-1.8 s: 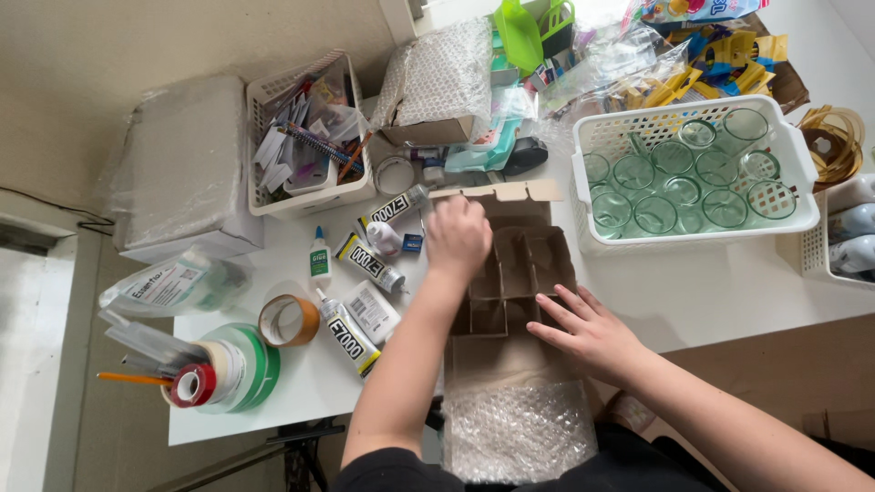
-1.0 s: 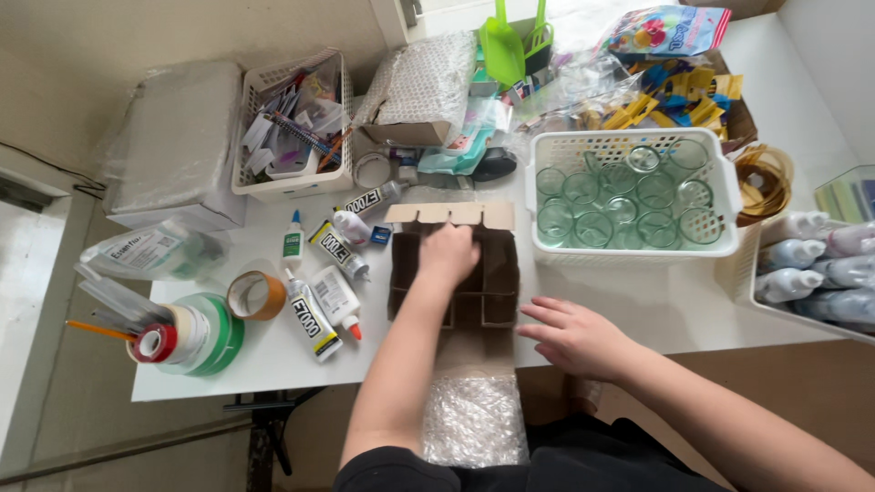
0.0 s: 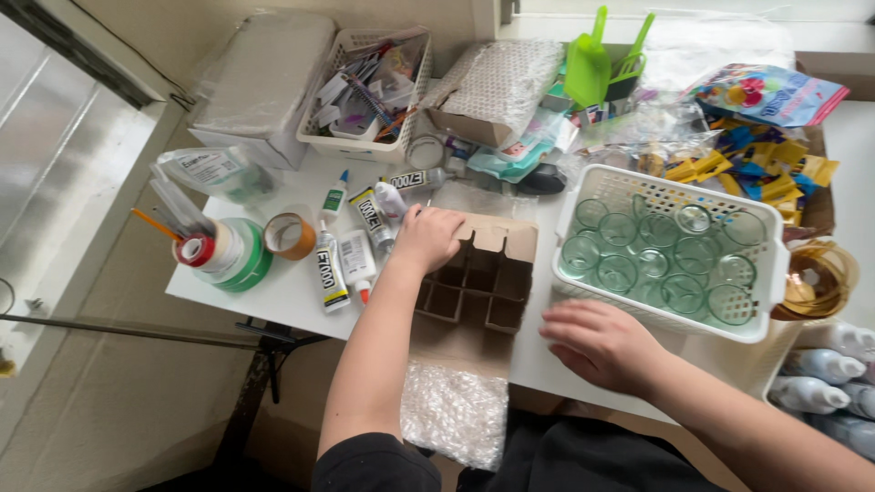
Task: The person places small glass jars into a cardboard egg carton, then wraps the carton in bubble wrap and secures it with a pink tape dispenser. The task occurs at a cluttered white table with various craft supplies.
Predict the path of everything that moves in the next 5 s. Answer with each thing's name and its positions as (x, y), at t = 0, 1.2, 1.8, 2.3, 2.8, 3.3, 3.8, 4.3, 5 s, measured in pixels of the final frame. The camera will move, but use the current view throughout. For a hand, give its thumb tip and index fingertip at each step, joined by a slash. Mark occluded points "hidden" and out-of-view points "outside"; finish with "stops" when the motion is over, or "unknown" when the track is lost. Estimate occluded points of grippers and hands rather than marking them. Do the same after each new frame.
cardboard box with dividers: (465, 287) (461, 297) (458, 290) (465, 280) (463, 307) (449, 296) (445, 291) stops
small clear glass jar: (618, 230) (618, 230) (618, 230) (618, 230) (618, 230) (618, 230) (616, 237) (571, 271) (483, 294)
left hand: (451, 245)/(464, 227) (468, 233)/(471, 234) (457, 213)/(470, 216) (452, 201)/(467, 183) (466, 272)/(466, 232) (495, 391)/(473, 336) (491, 382)/(476, 334) (509, 352)/(491, 301) (484, 318)/(480, 280)
right hand: (550, 352)/(541, 339) (498, 207)/(508, 205) (517, 232)/(515, 232) (488, 362)/(478, 349) (502, 377)/(485, 367) (496, 362)/(491, 352) (636, 262)/(596, 230) (605, 308)/(592, 259) (626, 317)/(627, 272)

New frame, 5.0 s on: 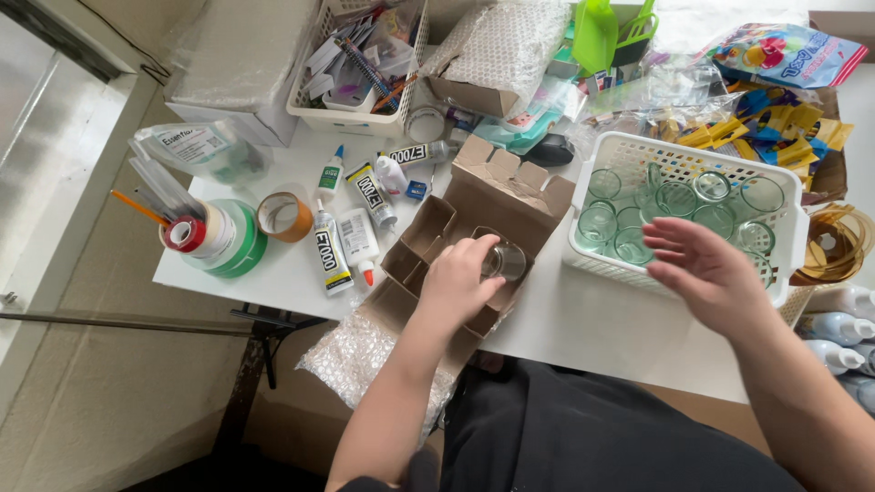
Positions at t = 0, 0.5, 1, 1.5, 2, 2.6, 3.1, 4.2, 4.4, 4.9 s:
small clear glass jar: (503, 262) (522, 258) (517, 256) (521, 260) (512, 261) stops
small clear glass jar: (597, 223) (597, 223) (597, 223) (597, 223) (597, 223) (597, 223) (587, 211) (488, 247) stops
left hand: (502, 288)/(497, 248) (517, 280)/(518, 254) (514, 280)/(513, 247) (519, 283)/(516, 248) (507, 289)/(514, 256) (522, 313)/(509, 258) (548, 278)/(528, 214) (519, 263)/(497, 219) (492, 276)/(487, 229) (457, 264)/(449, 230)
right hand: (655, 279)/(654, 233) (663, 296)/(662, 265) (643, 306)/(638, 280) (647, 307)/(644, 282) (642, 304)/(637, 280) (614, 253)/(616, 228) (571, 238)/(595, 181) (638, 190)/(661, 177) (624, 183)/(657, 173) (663, 186)/(651, 178)

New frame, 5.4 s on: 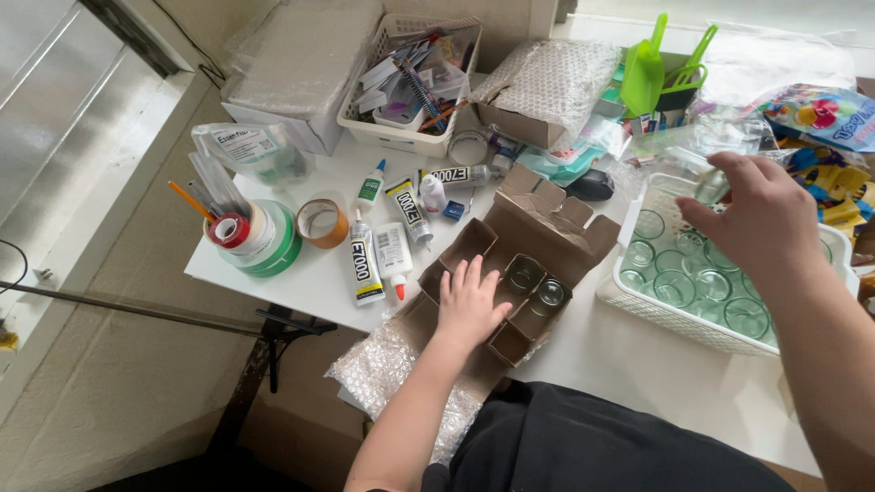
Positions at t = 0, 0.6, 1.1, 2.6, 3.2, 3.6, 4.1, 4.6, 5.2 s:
small clear glass jar: (712, 186) (500, 249) (503, 254) (505, 263) stops
small clear glass jar: hidden hidden hidden hidden (702, 256) (604, 282) (478, 228) (478, 247) (482, 245)
left hand: (509, 314)/(495, 281) (513, 315)/(504, 293) (507, 291)/(491, 263) (496, 282)/(496, 261) (503, 279)/(499, 252) (597, 333)/(596, 270) (493, 252)/(479, 257) (499, 270)/(489, 252) (493, 285)/(515, 254)
right hand: (684, 212)/(717, 164) (505, 268)/(507, 240) (507, 269)/(515, 242) (655, 226)/(660, 212) (721, 272)/(704, 264) (624, 314)/(616, 302) (657, 345)/(656, 311) (696, 369)/(695, 341) (713, 316)/(709, 281)

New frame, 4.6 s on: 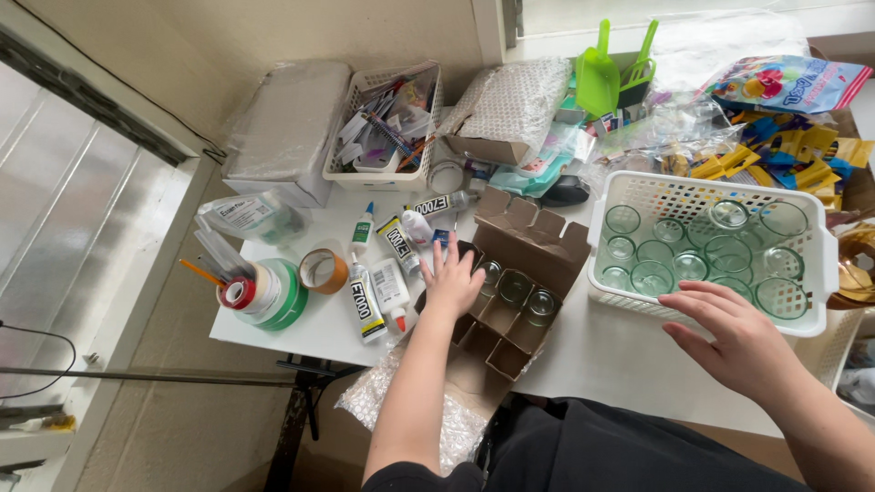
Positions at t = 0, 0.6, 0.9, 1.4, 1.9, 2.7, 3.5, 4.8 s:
small clear glass jar: hidden hidden (686, 260) (564, 291) (518, 294) (442, 266) (449, 284) (450, 279)
small clear glass jar: (729, 215) (729, 215) (729, 215) (729, 215) (729, 215) (729, 215) (721, 211) (476, 294)
left hand: (483, 276)/(474, 262) (484, 291)/(499, 259) (462, 275)/(460, 244) (546, 332)/(533, 271) (526, 333)/(517, 274) (457, 285)/(442, 263) (473, 333)/(464, 289) (487, 317)/(473, 288)
right hand: (672, 338)/(666, 310) (692, 285)/(683, 252) (685, 279)/(665, 238) (589, 330)/(597, 283) (559, 340)/(561, 282) (677, 311)/(680, 276) (701, 221)/(736, 209) (721, 266)/(729, 249)

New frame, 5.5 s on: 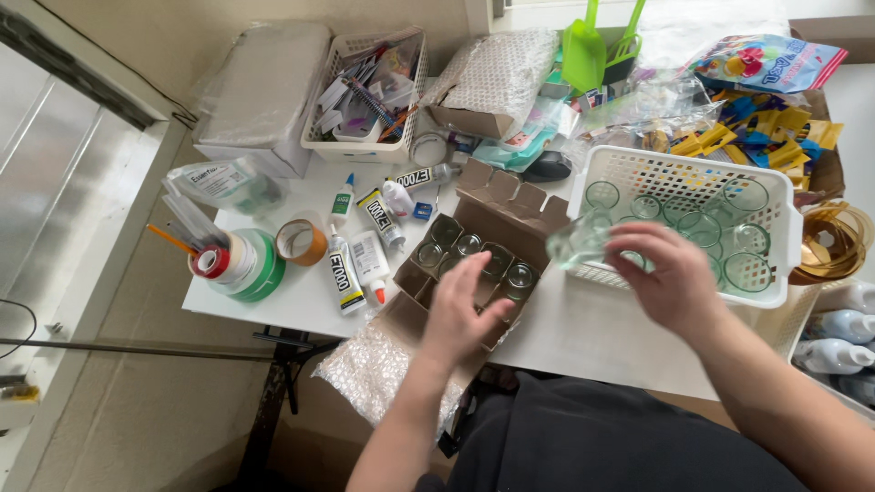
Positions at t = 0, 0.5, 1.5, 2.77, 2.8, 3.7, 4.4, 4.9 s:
cardboard box with dividers: (469, 276) (469, 276) (469, 276) (456, 278) (456, 279) (459, 294) (463, 300) (464, 301)
small clear glass jar: (580, 242) (478, 267) (477, 286) (433, 284) stops
left hand: (516, 313)/(490, 263) (480, 301)/(458, 264) (488, 314)/(484, 282) (491, 348)/(491, 346) (489, 350)/(489, 349) (488, 281)/(485, 266) (468, 275)/(465, 260) (471, 265)/(485, 242)
right hand: (611, 265)/(607, 256) (576, 314)/(566, 286) (540, 291)/(532, 271) (522, 269)/(514, 254) (523, 278)/(512, 262) (491, 319)/(509, 260) (520, 316)/(507, 277) (504, 324)/(497, 281)

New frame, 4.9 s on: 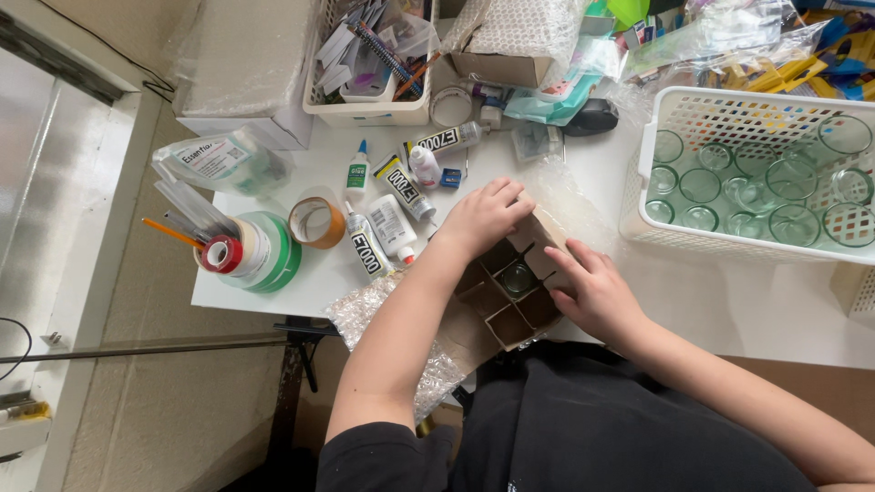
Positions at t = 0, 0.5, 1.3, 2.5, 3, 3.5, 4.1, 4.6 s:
cardboard box with dividers: (506, 277) (500, 279) (498, 276) (507, 254) stops
small clear glass jar: hidden hidden hidden hidden (783, 180) (595, 255) (557, 273) (557, 273)
left hand: (512, 237)/(529, 211) (515, 248)/(525, 220) (530, 285)/(527, 235) (548, 266)/(549, 234) (478, 270)/(480, 251) (508, 311)/(504, 281) (541, 334)/(546, 294) (564, 328)/(561, 289)
right hand: (557, 301)/(550, 255) (561, 299)/(549, 257) (553, 320)/(547, 290) (662, 241)/(661, 225) (763, 200)/(772, 192) (616, 286)/(619, 283) (611, 302)/(606, 282) (763, 230)/(758, 240)

